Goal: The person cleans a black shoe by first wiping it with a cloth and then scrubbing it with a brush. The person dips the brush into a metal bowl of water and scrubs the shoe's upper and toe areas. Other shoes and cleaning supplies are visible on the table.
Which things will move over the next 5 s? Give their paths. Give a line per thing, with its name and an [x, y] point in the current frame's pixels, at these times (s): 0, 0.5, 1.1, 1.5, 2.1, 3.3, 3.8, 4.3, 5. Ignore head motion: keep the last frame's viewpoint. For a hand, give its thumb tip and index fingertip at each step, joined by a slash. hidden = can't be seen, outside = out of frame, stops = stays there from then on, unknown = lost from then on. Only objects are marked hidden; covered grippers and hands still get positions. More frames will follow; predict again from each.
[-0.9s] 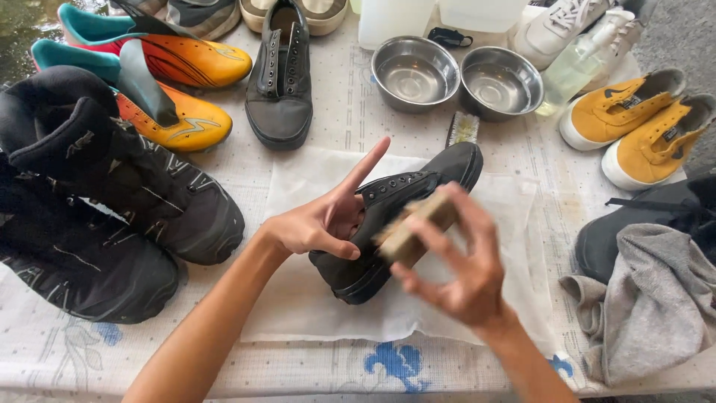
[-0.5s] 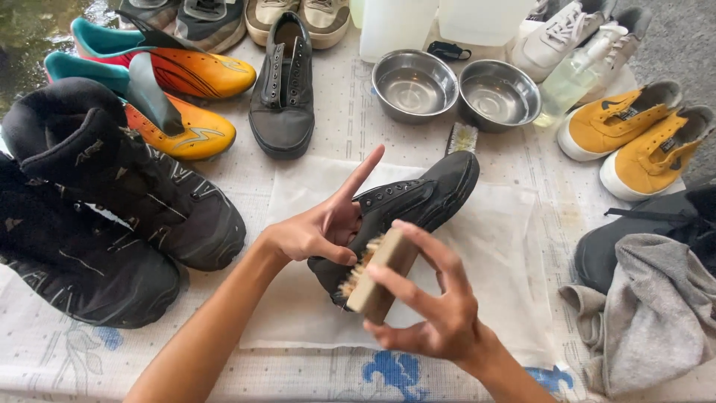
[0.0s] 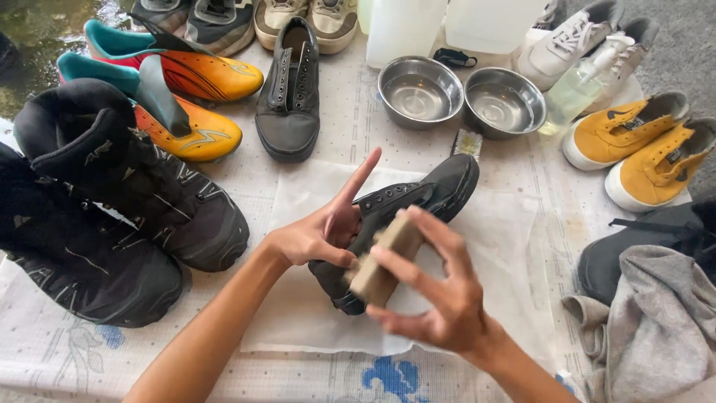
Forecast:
wooden scrub brush: [386, 257] [396, 247] [374, 275] [443, 195] [411, 233] [473, 192] [476, 189] [487, 179] [446, 196]
black canvas sneaker: [394, 218] [389, 219] [396, 217] [387, 232] [386, 225] [391, 234] stops
left hand: [361, 260]/[380, 151] [362, 262]/[382, 153] [358, 259]/[377, 150] [356, 261]/[374, 152] [360, 265]/[383, 157] [356, 268]/[386, 161] stops
right hand: [375, 287]/[388, 237] [383, 280]/[396, 231] [371, 323]/[377, 258] [412, 229]/[435, 191] [390, 256]/[416, 215] [434, 211]/[466, 180] [437, 205]/[471, 176] [454, 194]/[485, 166] [435, 227]/[452, 180]

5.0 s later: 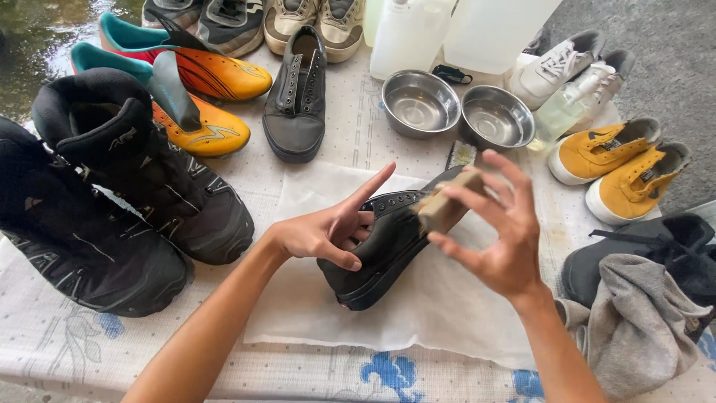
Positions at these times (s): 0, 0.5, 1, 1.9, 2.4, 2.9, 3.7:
wooden scrub brush: [450, 200] [465, 163] [473, 198] [463, 185] [453, 204] [408, 240] [408, 246]
right hand: [438, 229]/[455, 185] [451, 196]/[457, 158] [488, 220]/[463, 184] [482, 206]/[460, 172] [444, 236]/[457, 189] [387, 269]/[410, 229] [384, 273]/[411, 238]

